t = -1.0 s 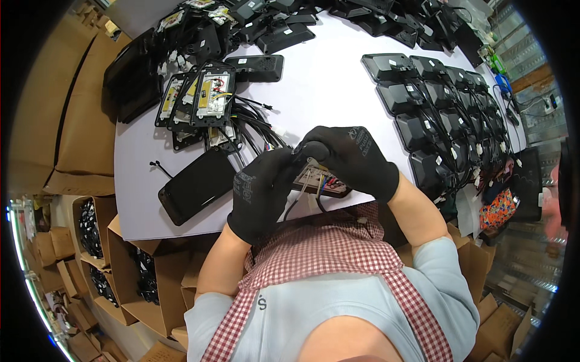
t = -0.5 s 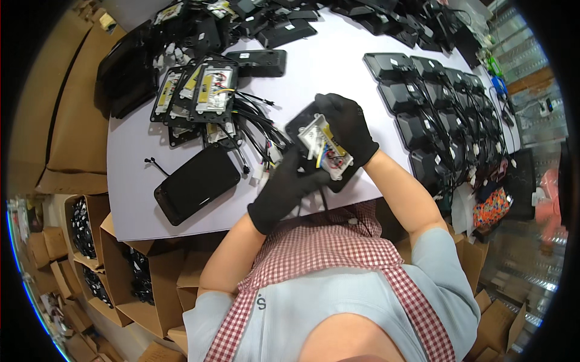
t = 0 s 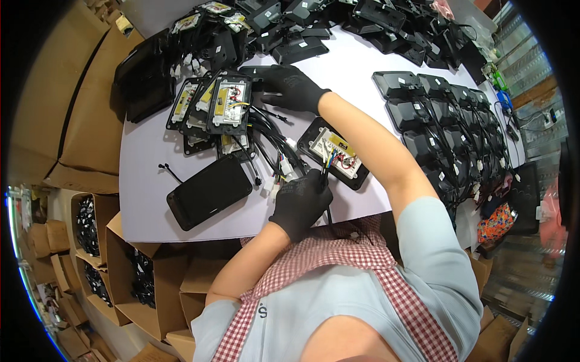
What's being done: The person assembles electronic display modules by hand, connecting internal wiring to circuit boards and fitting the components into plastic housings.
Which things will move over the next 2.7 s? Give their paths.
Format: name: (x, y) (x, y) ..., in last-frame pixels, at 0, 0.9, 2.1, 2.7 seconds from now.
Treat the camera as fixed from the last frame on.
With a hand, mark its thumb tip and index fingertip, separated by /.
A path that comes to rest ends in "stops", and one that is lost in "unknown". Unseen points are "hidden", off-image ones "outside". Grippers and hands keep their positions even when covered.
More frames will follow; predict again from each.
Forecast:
black display housing with circuit board and cable: (333, 153) hidden (345, 178) (369, 173)
black display cover with white label: (267, 78) (339, 148) (368, 156) (403, 173)
left hand: (328, 192)/(322, 185) (325, 184)/(324, 179) (335, 187)/(351, 134) (355, 216)/(357, 139)
right hand: (265, 96)/(259, 76) (341, 168)/(344, 144) (357, 196)/(355, 155) (361, 219)/(384, 122)

